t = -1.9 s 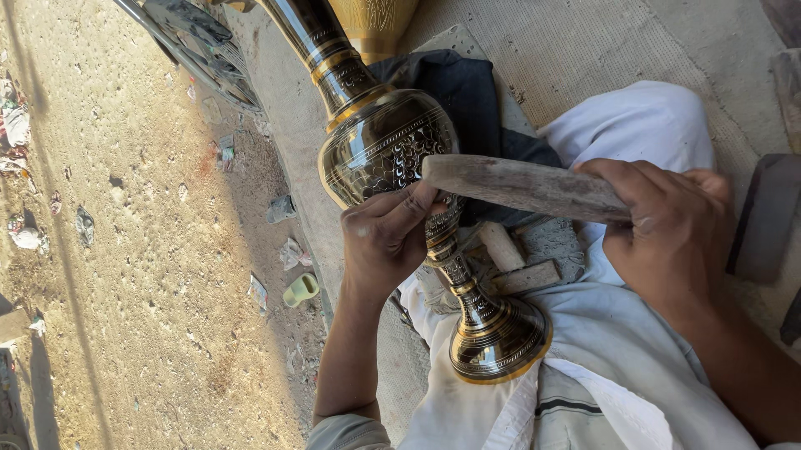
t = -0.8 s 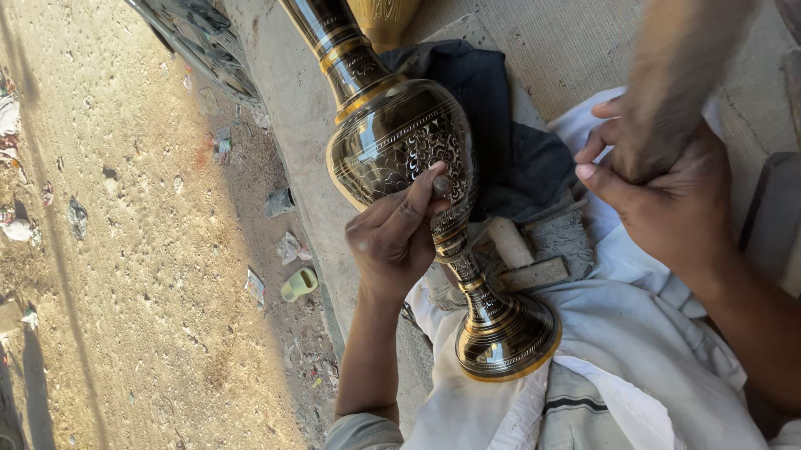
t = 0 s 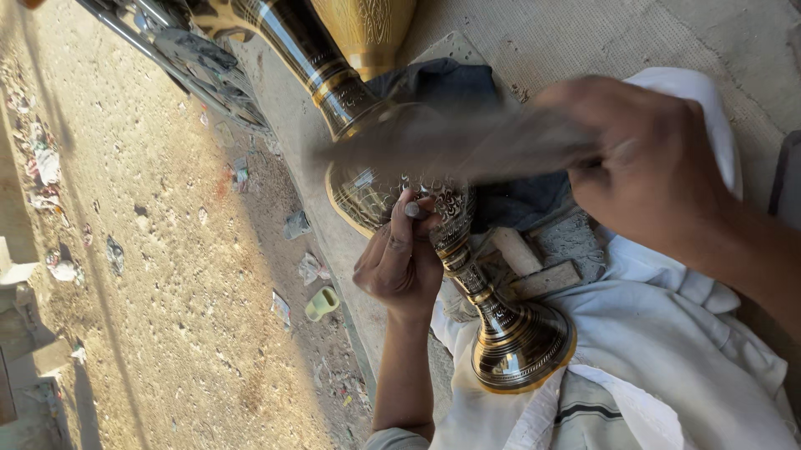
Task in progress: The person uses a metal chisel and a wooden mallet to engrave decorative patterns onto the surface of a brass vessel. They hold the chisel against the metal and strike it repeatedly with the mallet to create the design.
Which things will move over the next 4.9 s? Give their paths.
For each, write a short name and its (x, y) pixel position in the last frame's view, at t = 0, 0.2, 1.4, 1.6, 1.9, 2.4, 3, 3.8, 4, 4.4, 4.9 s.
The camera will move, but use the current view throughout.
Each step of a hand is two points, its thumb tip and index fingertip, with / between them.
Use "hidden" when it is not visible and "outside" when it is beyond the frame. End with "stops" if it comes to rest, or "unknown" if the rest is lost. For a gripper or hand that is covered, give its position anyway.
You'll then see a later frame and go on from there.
wooden stick mallet: (494, 144) (461, 116) (495, 169) (475, 171) (477, 177) (452, 176) (450, 182) (503, 142) (514, 137) (435, 152) (432, 162)
small metal chisel: (416, 210) (411, 212) hidden hidden hidden hidden hidden (375, 219) (398, 205) (394, 210) (392, 217)
left hand: (421, 209)/(403, 191) (415, 212)/(401, 195) (404, 217)/(399, 203) (401, 217)/(393, 202) (401, 218)/(398, 201) (413, 215)/(390, 201) (411, 217)/(398, 202) (396, 221)/(361, 208) (402, 214)/(384, 191) (400, 215)/(383, 198) (400, 219)/(380, 203)
right hand: (553, 163)/(534, 111) (559, 167)/(528, 128) (539, 170)/(511, 138) (529, 167)/(510, 129) (530, 175)/(504, 143) (527, 177)/(495, 135) (513, 182)/(484, 137) (567, 170)/(540, 115) (547, 148)/(519, 101) (502, 145)/(463, 109) (508, 149)/(472, 125)

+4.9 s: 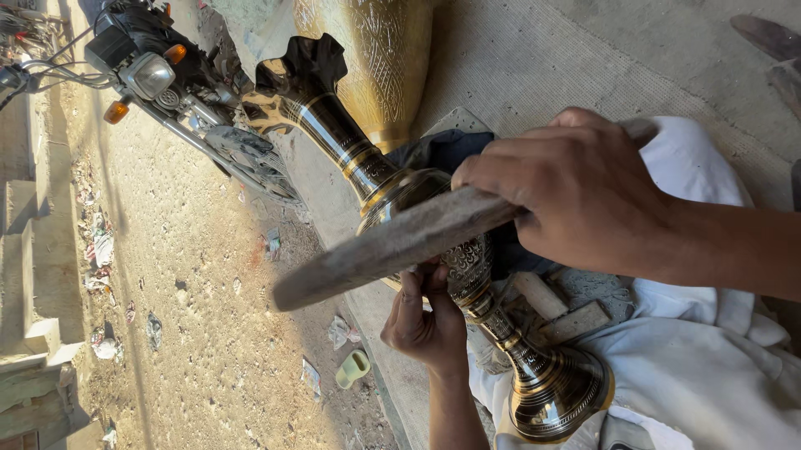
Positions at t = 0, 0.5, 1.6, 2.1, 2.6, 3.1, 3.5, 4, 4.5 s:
wooden stick mallet: (451, 219) (412, 158) (425, 229) (475, 223) (483, 207) (473, 217) (459, 230) (458, 222) (490, 201)
small metal chisel: (419, 270) (411, 272) (405, 278) hidden hidden hidden hidden hidden (411, 288)
left hand: (427, 271)/(408, 257) (422, 270)/(397, 256) (420, 273)/(391, 267) (417, 276)/(401, 262) (422, 270)/(397, 259) (422, 273)/(404, 258) (423, 271)/(404, 261) (427, 268)/(401, 259) (431, 279)/(398, 272)
right hand: (516, 202)/(482, 185) (508, 183)/(464, 152) (505, 204)/(470, 189) (506, 199)/(452, 177) (521, 191)/(470, 174) (529, 199)/(456, 176) (491, 211)/(444, 195) (498, 204)/(443, 181) (537, 192)/(497, 175)

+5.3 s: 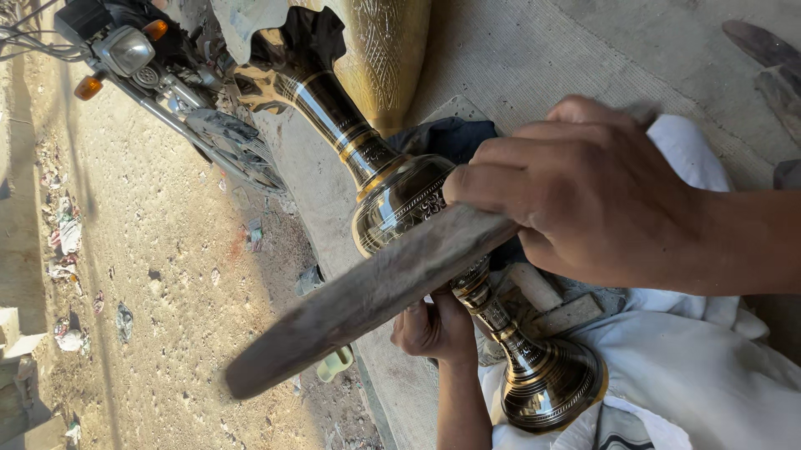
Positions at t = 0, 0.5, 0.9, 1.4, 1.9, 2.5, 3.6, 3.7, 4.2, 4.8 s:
wooden stick mallet: (438, 250) (479, 223) (482, 224) (482, 226) (451, 239) (481, 229) (518, 185) (432, 213) (493, 204) (511, 237)
left hand: (427, 275)/(413, 267) (427, 267)/(410, 262) (420, 274)/(414, 270) (421, 276)/(409, 270) (420, 276)/(414, 269) (421, 277)/(420, 269) (425, 284)/(403, 276) (432, 282)/(409, 279) (428, 283)/(407, 280) (428, 285)/(424, 283)
right hand: (521, 211)/(473, 189) (494, 198)/(463, 187) (489, 199)/(458, 190) (510, 192)/(476, 187) (507, 196)/(471, 185) (509, 202)/(467, 192) (550, 172)/(498, 154) (519, 194)/(456, 159) (501, 171)/(455, 152) (507, 213)/(481, 202)

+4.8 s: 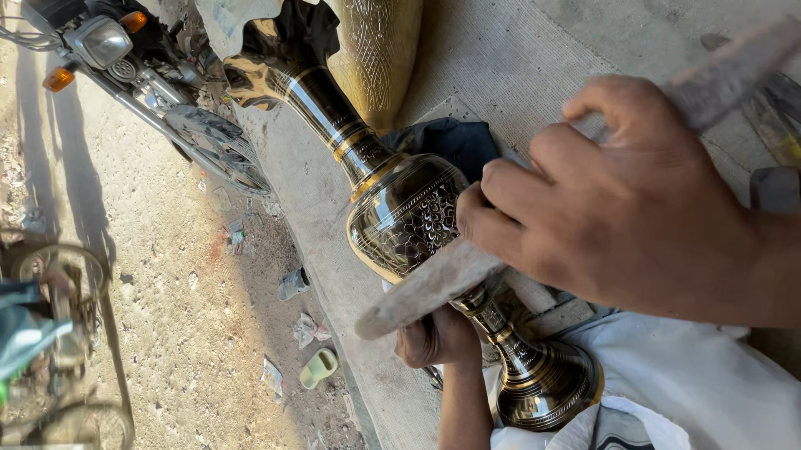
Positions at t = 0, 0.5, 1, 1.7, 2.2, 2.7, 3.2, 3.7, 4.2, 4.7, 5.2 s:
wooden stick mallet: (513, 238) (497, 264) (498, 254) (515, 233) (525, 221) (566, 243) (570, 181) (513, 178) (500, 187) (478, 195) (482, 203)
small metal chisel: hidden hidden hidden hidden (415, 294) (359, 292) (400, 258) (432, 246) hidden hidden hidden
left hand: (420, 288)/(417, 286) (404, 338)/(404, 294) (436, 287)/(431, 287) (422, 292)/(420, 286) (427, 285)/(407, 286) (372, 296)/(343, 280) (423, 267)/(388, 248) (435, 257)/(419, 236) (436, 251)/(421, 243) (439, 253)/(418, 240) (441, 260)/(435, 244)
right hand: (510, 213)/(482, 202) (503, 227)/(473, 209) (501, 218)/(464, 202) (531, 190)/(505, 198) (554, 192)/(505, 154) (608, 220)/(577, 185) (577, 226)/(594, 185) (587, 195)/(551, 162) (543, 167)/(498, 159) (524, 174)/(481, 167) (544, 176)/(502, 163)

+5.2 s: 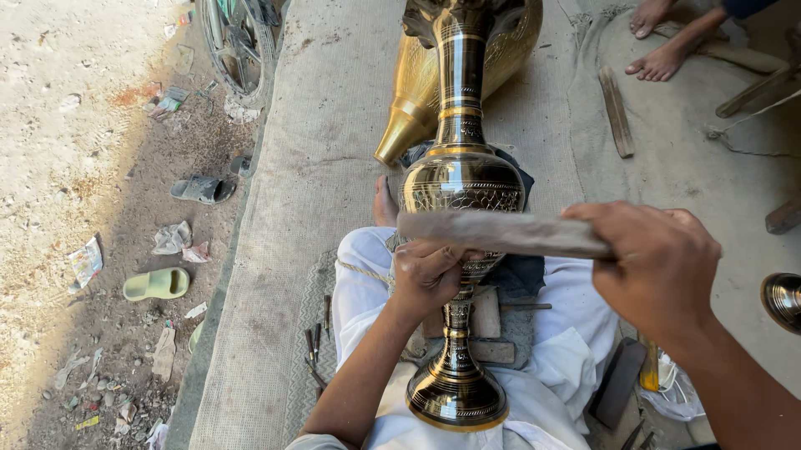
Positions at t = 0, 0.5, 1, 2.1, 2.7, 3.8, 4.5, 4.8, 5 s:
wooden stick mallet: (538, 234) (569, 231) (552, 271) (520, 232) (468, 191) (483, 234) (528, 204) (447, 203) (490, 210)
small metal chisel: hidden (480, 244) hidden hidden (429, 246) hidden (428, 246) stops
left hand: (456, 255)/(482, 238) (458, 259)/(479, 236) (445, 263)/(462, 257) (432, 244)/(436, 236) (435, 247)/(434, 231) (443, 254)/(443, 237) (436, 244)/(431, 224) (430, 249)/(426, 230) (437, 249)/(433, 232)
right hand: (594, 245)/(581, 217) (609, 263)/(585, 225) (597, 287)/(591, 258) (545, 218)/(538, 201) (539, 225)/(534, 209) (526, 248)/(526, 218) (549, 224)/(543, 190) (534, 214)/(527, 195) (537, 219)/(534, 192)

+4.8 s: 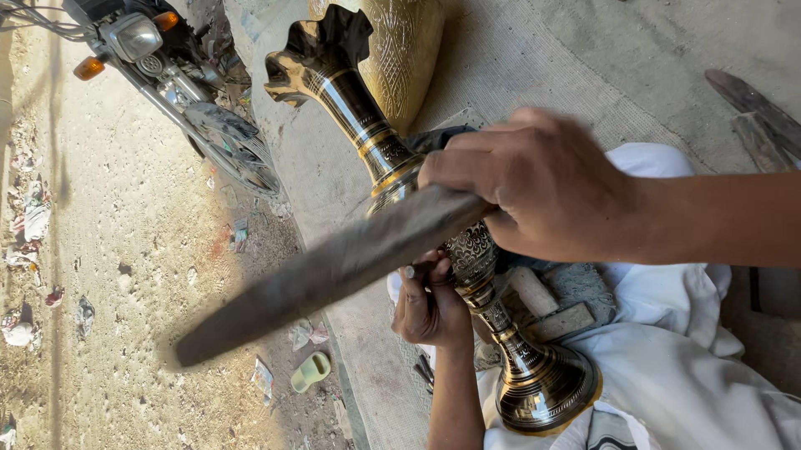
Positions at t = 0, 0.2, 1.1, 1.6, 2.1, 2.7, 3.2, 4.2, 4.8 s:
wooden stick mallet: (376, 250) (420, 227) (452, 239) (450, 215) (409, 244) (500, 201) (466, 209) (458, 188) (448, 219)
left hand: (427, 266)/(405, 258) (432, 263)/(407, 260) (428, 265)/(422, 255) (431, 261)/(402, 255) (427, 264)/(422, 258) (431, 261)/(409, 249) (426, 256)/(410, 245) (420, 263)/(397, 254) (425, 259)/(406, 251)
right hand: (470, 196)/(443, 191) (477, 199)/(445, 186) (507, 215)/(480, 200) (488, 192)/(458, 188) (498, 213)/(461, 191) (545, 189)/(524, 180) (497, 180)/(477, 176) (503, 178)/(471, 153) (482, 185)/(469, 175)

